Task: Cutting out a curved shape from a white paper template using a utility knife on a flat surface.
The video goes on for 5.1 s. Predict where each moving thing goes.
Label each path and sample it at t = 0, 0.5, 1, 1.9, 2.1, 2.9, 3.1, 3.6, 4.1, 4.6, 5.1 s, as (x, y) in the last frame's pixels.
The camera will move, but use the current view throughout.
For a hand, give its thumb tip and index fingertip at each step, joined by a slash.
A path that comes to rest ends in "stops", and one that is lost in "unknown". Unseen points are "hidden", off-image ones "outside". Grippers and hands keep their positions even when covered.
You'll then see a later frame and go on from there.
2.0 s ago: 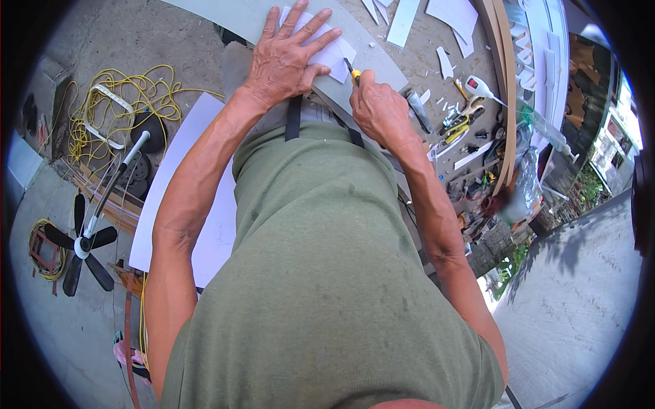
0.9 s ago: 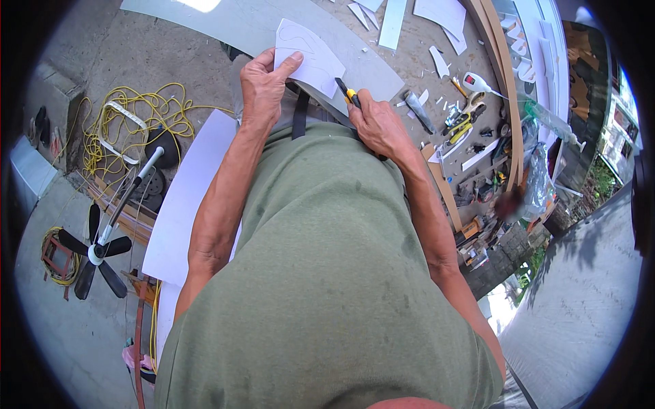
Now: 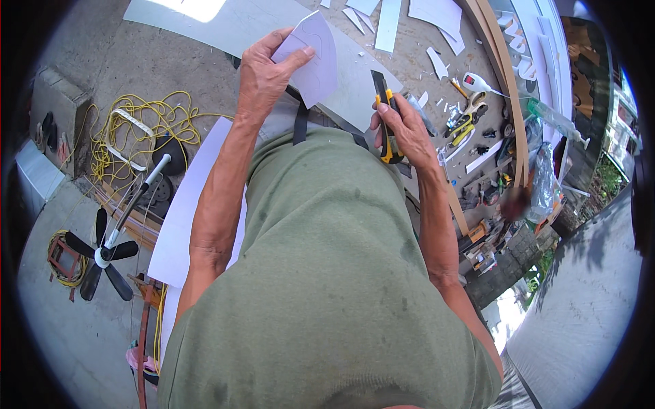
white template piece with drawn curves: (311, 59) (341, 62) (339, 65) (306, 74) (308, 58) (322, 67) (323, 68) (325, 69) (326, 69) (329, 70) (330, 73)
yellow and black utility knife: (386, 115) (395, 95) (391, 93) (368, 92) (359, 75) (350, 65) (350, 64) (351, 64) (350, 64) (351, 79) (348, 86)
left hand: (306, 50)/(302, 34) (337, 93)/(350, 89) (328, 93)/(341, 83) (313, 61)/(313, 35) (309, 55)/(313, 23) (323, 94)/(315, 55) (324, 99)/(317, 53) (324, 102)/(323, 57) (326, 105)/(323, 60) (330, 111)/(325, 64) (331, 112)/(329, 68)
right hand: (376, 106)/(376, 113) (375, 98)/(376, 78) (366, 97)/(369, 74) (357, 83)/(362, 91) (349, 81)/(360, 83) (338, 66)/(352, 74) (339, 66)/(352, 72) (342, 68)/(354, 76) (343, 67)/(353, 78) (337, 67)/(350, 77) (334, 73)/(347, 81)

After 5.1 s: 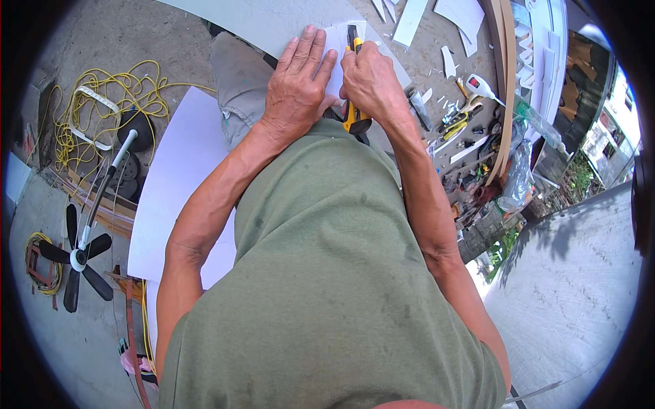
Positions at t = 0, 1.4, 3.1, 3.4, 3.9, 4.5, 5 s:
white template piece with drawn curves: (336, 56) (344, 55) (306, 37) (306, 37) (307, 37) (308, 40) (315, 37)
yellow and black utility knife: (354, 74) (377, 76) (328, 69) (328, 68) (324, 64) (330, 73) (341, 73)
left hand: (330, 98)/(337, 52) (332, 101)/(337, 51) (288, 57)/(285, 6) unknown
right hand: (342, 58)/(353, 67) (363, 52)/(367, 68) (323, 79)/(338, 78) (323, 77)/(338, 77) (325, 78)/(338, 77) (340, 88)/(350, 85) (336, 79)/(351, 78)

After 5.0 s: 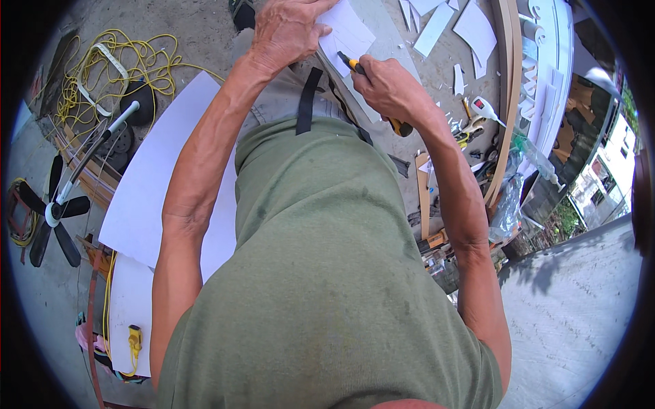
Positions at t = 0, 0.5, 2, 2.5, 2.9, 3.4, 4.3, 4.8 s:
left hand: (324, 27)/outside (335, 40)/outside (327, 42)/(338, 1) (341, 39)/outside (342, 39)/outside (341, 39)/outside (337, 39)/(363, 2) (336, 41)/(362, 2)
right hand: (355, 73)/(368, 77) (356, 84)/(367, 83) (370, 81)/(375, 72) (367, 84)/(378, 84) (360, 82)/(374, 83) (366, 80)/(373, 79) (379, 78)/(381, 71) (376, 79)/(383, 76)

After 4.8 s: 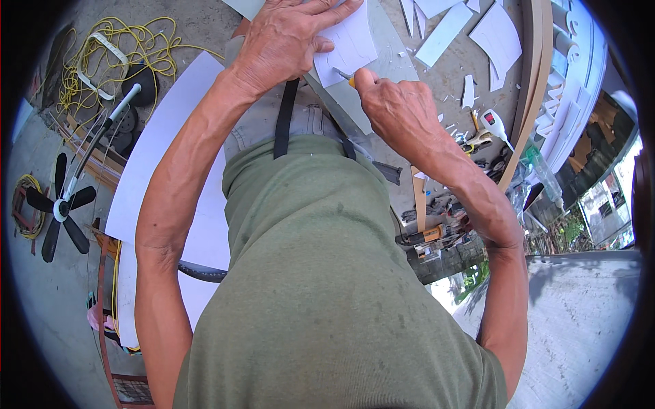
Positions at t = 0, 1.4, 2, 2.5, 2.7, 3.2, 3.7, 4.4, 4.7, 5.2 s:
white template piece with drawn curves: (344, 40) (347, 42) (349, 41) (350, 36) (351, 41) (394, 119) (413, 189) (413, 192) (403, 177) (371, 61)
yellow and black utility knife: (351, 82) (355, 91) (351, 90) (348, 96) (363, 101) (421, 128) (450, 162) (453, 162) (442, 150) (410, 122)
left hand: (325, 47)/(357, 0) (330, 48)/(357, 1) (330, 46)/(358, 0) (334, 44)/outside (340, 33)/outside (355, 117)/(372, 109) (343, 207)/(358, 229) (340, 215)/(363, 234) (339, 188)/(381, 210) (352, 88)/(361, 76)
right hand: (370, 91)/(378, 88) (360, 102)/(371, 106) (344, 109)/(356, 111) (343, 108)/(356, 113) (355, 110)/(366, 114) (397, 125)/(419, 115) (423, 145)/(460, 145) (427, 145)/(459, 144) (419, 137)/(449, 133) (388, 122)/(409, 113)

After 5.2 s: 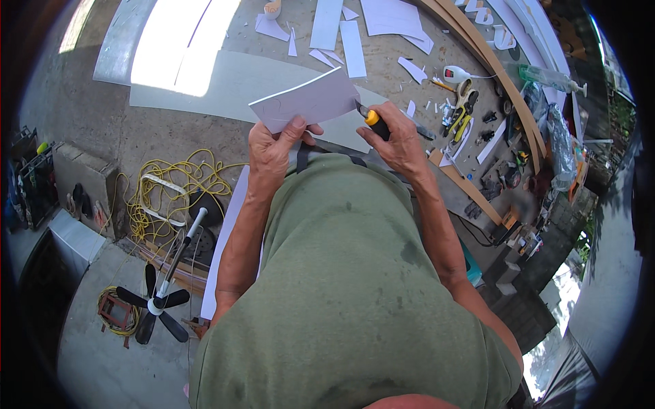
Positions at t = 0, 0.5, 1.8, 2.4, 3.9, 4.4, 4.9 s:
white template piece with drawn curves: (305, 101) (297, 98) (291, 103) (289, 109) (292, 108) (306, 110) (309, 109)
yellow and black utility knife: (375, 121) (365, 115) (345, 92) (324, 86) (313, 98) (315, 82) (314, 83)
left hand: (305, 122)/(309, 113) (294, 108)/(294, 105) (305, 113)/(288, 88) (307, 117)/(292, 92) (305, 116)/(293, 90) (313, 126)/(296, 94) (315, 127)/(299, 90)
right hand: (361, 131)/(369, 115) (343, 111)/(349, 106) (335, 93)/(343, 91) (325, 96)/(334, 89) (316, 113)/(328, 108) (326, 88)/(334, 85) (326, 94)/(335, 90)

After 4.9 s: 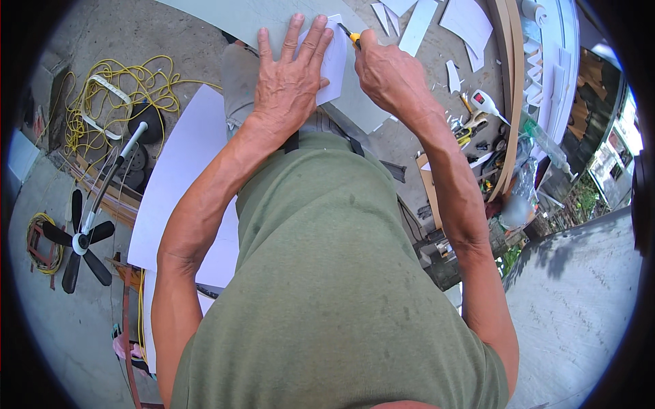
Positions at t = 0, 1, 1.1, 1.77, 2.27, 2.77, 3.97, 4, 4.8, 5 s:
white template piece with drawn curves: (330, 61) (331, 60) (334, 62) (334, 62) (333, 61) (336, 61) (326, 57) (328, 62) (348, 98) (358, 105)
yellow and black utility knife: (355, 38) (350, 55) (352, 61) (348, 44) (350, 49) (357, 57) (357, 48) (355, 47) (422, 85) (429, 80)
left hand: (325, 83)/(330, 35) (324, 82)/(328, 37) (325, 82)/(329, 37) (325, 80)/(321, 29) (325, 79)/(318, 30) (326, 77)/(321, 29) (305, 64)/(291, 39) (306, 65)/(292, 39) (359, 92)/(358, 73) (372, 98)/(368, 82)
right hand: (363, 57)/(374, 57) (349, 74)/(361, 75) (346, 73)/(360, 78) (358, 60)/(369, 60) (358, 65)/(369, 65) (365, 74)/(375, 74) (342, 63)/(364, 51) (342, 64)/(363, 52) (389, 77)/(392, 62) (400, 73)/(401, 57)

